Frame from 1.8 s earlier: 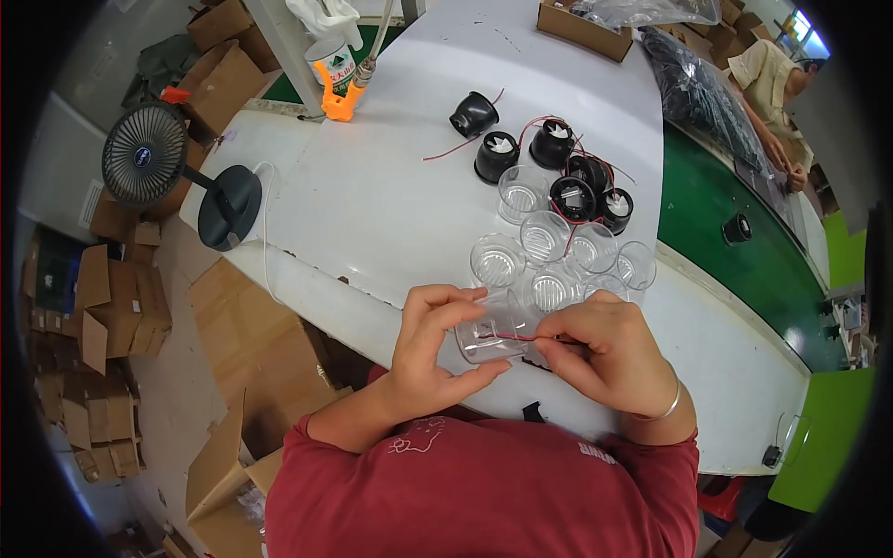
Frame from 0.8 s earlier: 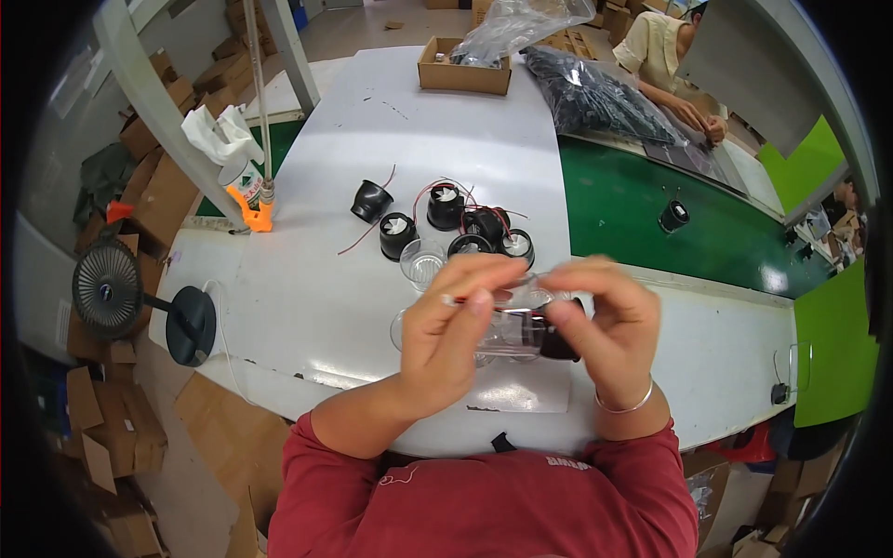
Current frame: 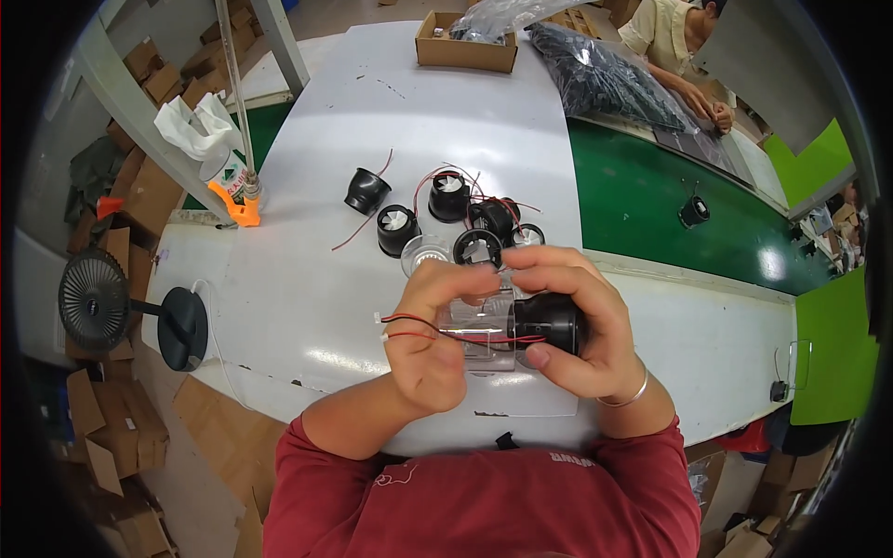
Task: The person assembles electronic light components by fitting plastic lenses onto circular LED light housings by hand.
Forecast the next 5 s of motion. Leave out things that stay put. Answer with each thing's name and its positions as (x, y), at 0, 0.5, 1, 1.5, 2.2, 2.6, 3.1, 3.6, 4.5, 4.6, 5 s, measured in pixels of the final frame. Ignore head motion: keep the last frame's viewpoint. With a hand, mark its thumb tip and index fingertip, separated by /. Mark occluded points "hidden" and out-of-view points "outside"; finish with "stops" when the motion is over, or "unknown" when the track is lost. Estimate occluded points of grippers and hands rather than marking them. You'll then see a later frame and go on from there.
black round housing with red wires: (548, 325) (545, 334) (526, 339) (506, 349) (499, 358) (518, 326) (478, 272) (479, 275) (509, 282) (502, 292) (497, 312)
clear plastic lens cup: (481, 329) (495, 337) (490, 339) (492, 350) (491, 358) (507, 328) (478, 287) (479, 290) (498, 294) (490, 306) (492, 326)
left hand: (438, 345)/(479, 270) (465, 368)/(502, 288) (449, 341)/(506, 298) (454, 379)/(511, 306) (456, 405)/(504, 317) (542, 334)/(525, 283) (412, 237)/(482, 234) (415, 239)/(482, 236) (529, 331)/(468, 228) (538, 340)/(474, 243) (548, 345)/(486, 265)
right hand: (533, 346)/(526, 278) (540, 335)/(525, 273) (535, 323)/(513, 283) (533, 329)/(495, 271) (528, 362)/(496, 262) (552, 300)/(538, 226) outside/(677, 518) outside/(671, 524) (553, 352)/(594, 264) (531, 333)/(555, 234) (512, 348)/(514, 265)

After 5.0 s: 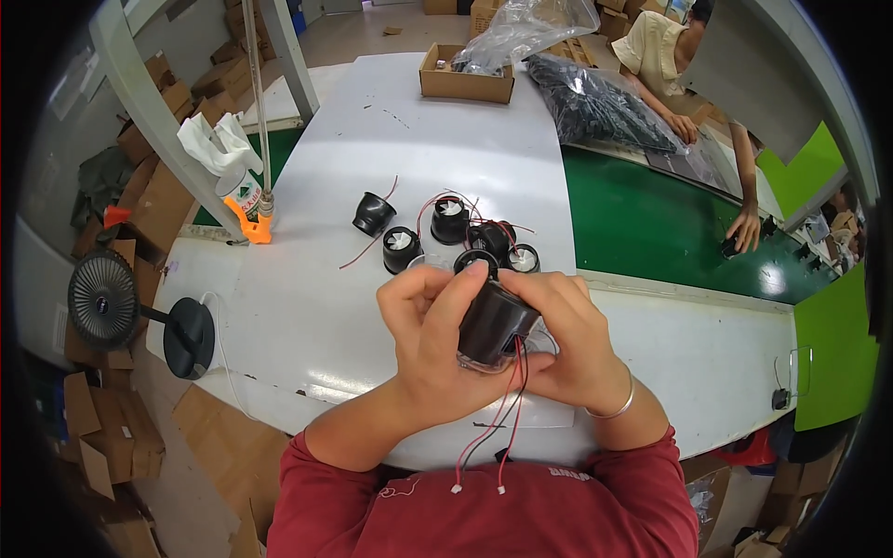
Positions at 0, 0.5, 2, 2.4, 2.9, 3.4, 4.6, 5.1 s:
black round housing with red wires: (494, 322) (507, 325) (671, 233) stops
clear plastic lens cup: (490, 335) (504, 335) (668, 237) stops
black round housing with red wires: (373, 213) (373, 213) (418, 351) (414, 397) (461, 464) (460, 466) hidden hidden
clear plastic lens cup: (416, 347) (416, 347) (416, 347) (416, 347) (416, 347) (416, 347) (467, 333) (490, 359)
left hand: (541, 350)/(481, 269) (545, 362)/(504, 285) (447, 390)/(413, 333) (461, 424)/(437, 358) (361, 461)/(345, 384) (400, 463)/(393, 431) (445, 365)/(477, 285) (486, 373)/(507, 316)
right hand: (508, 355)/(507, 274) (535, 382)/(513, 257) (443, 406)/(433, 309) (450, 431)/(433, 324) (488, 475)/(456, 447) (418, 458)/(423, 442) (545, 323)/(546, 316) (547, 379)/(545, 373)

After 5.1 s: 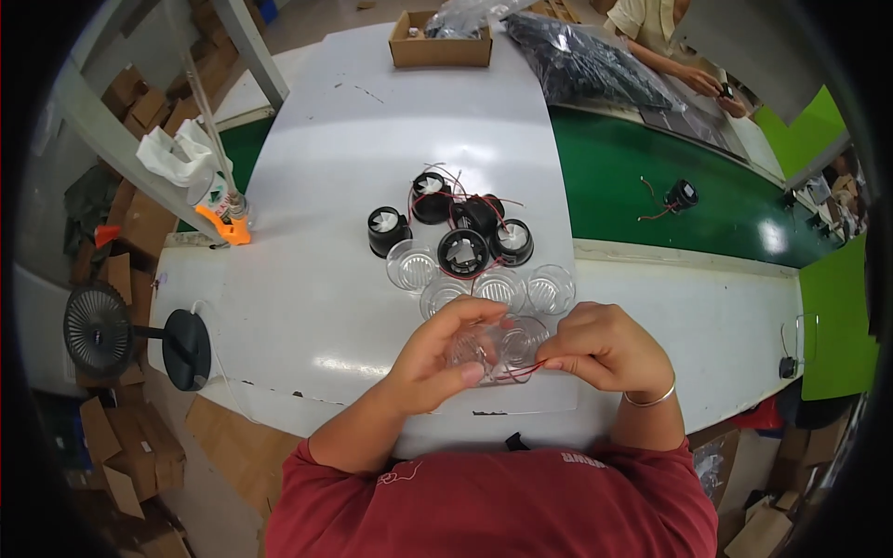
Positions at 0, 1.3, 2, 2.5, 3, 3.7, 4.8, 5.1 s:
black round housing with red wires: hidden (563, 326) (537, 344) (515, 358) (525, 349) (517, 381) (516, 390) (514, 393)
clear plastic lens cup: (484, 352) (494, 383) (502, 373) (476, 366) (450, 356) (486, 382) (501, 392) (503, 396)
left hand: (480, 367)/(500, 302) (494, 431)/(507, 321) (522, 414)/(520, 325) (432, 383)/(481, 340) (376, 406)/(401, 332) (529, 443)/(497, 332) (546, 414)/(514, 357) (547, 413)/(527, 365)
right hand: (547, 369)/(545, 362) (555, 374)/(547, 358) (543, 384)/(537, 366) (539, 399)/(540, 322) (515, 400)/(530, 292) (533, 424)/(504, 320) (534, 420)/(480, 347) (539, 394)/(487, 334)

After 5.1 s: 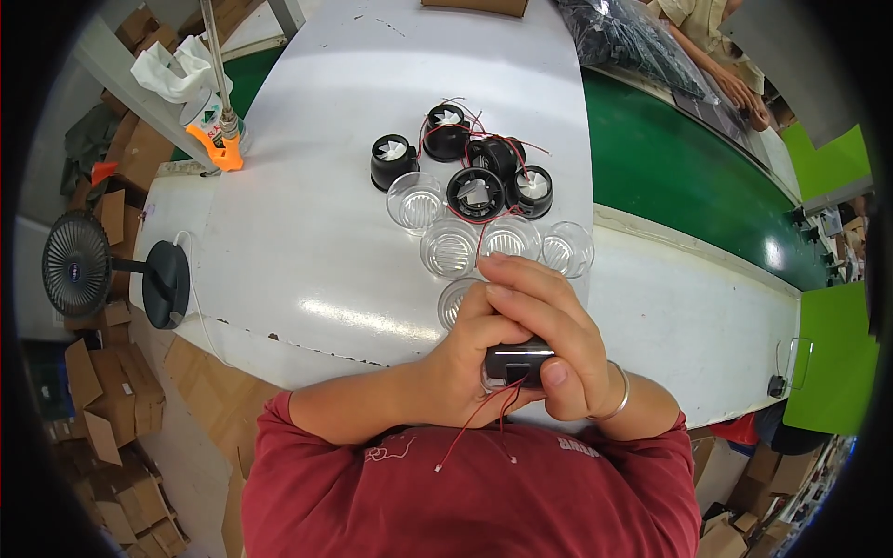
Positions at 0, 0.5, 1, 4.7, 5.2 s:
black round housing with red wires: (518, 363) (519, 350) (496, 304) (764, 211) (764, 211)
clear plastic lens cup: (505, 364) (507, 353) (487, 319) (763, 215) (763, 215)
left hand: (548, 389)/(538, 332) (547, 382)/(531, 322) (453, 331)/(477, 255) (126, 472)/(128, 504) (155, 489)/(156, 503)
right hand: (550, 368)/(496, 288) (546, 354)/(500, 269) (489, 357)/(516, 271) unknown

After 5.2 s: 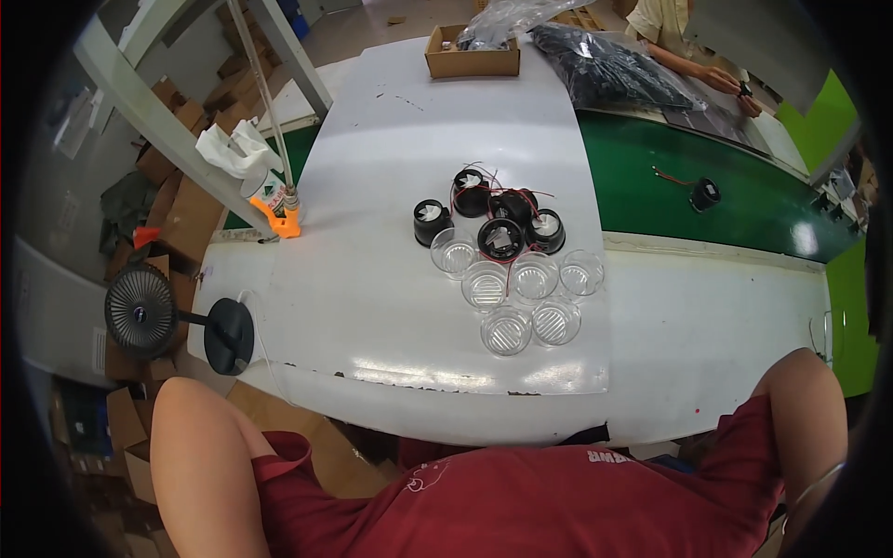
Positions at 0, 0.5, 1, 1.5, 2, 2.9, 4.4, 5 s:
black round housing with red wires: (431, 222) (431, 222) (420, 233) (518, 362) (494, 397) (609, 281) (510, 337) (490, 350)
clear plastic lens cup: (453, 251) (453, 251) (453, 251) (453, 251) (453, 251) (452, 297) (452, 335) (448, 351)
left hand: (236, 467)/(241, 469) (368, 276)/(364, 232) (434, 208)/(426, 209) (503, 337)/(511, 328) (471, 384)/(489, 374) (416, 274)/(473, 271) (405, 325)/(458, 293) (368, 383)/(456, 301)

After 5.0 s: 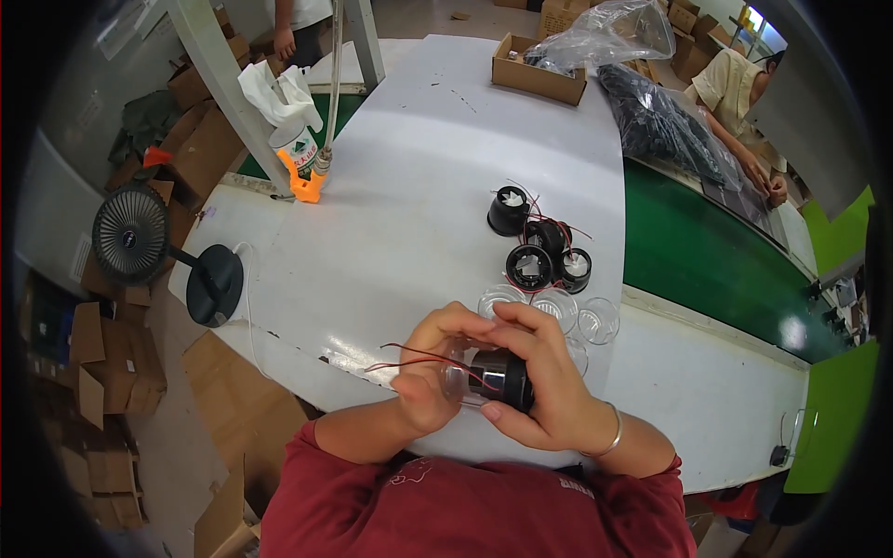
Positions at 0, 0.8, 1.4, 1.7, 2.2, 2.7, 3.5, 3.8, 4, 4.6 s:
black round housing with red wires: (502, 379) (494, 393) (497, 344) (481, 367) (479, 375) (482, 438) (428, 468) (430, 476) (425, 475) (415, 462)
clear plastic lens cup: (467, 374) (480, 393) (494, 360) (481, 379) (474, 388) (452, 440) (403, 462) (405, 471) (397, 468) (369, 450)
left hand: (375, 389)/(482, 322) (476, 474)/(497, 347) (449, 312)/(498, 292) (427, 382)/(471, 332) (396, 364)/(470, 344) (470, 475)/(482, 374) (412, 483)/(441, 442) (409, 484)/(443, 447) (410, 486)/(444, 443) (383, 477)/(415, 420)
right hand: (482, 407)/(495, 331) (519, 411)/(496, 316) (502, 392)/(526, 311) (490, 404)/(505, 335) (495, 422)/(501, 338) (476, 471)/(474, 414) (412, 501)/(423, 452) (409, 502)/(424, 456) (409, 507)/(430, 462) (437, 487)/(422, 441)

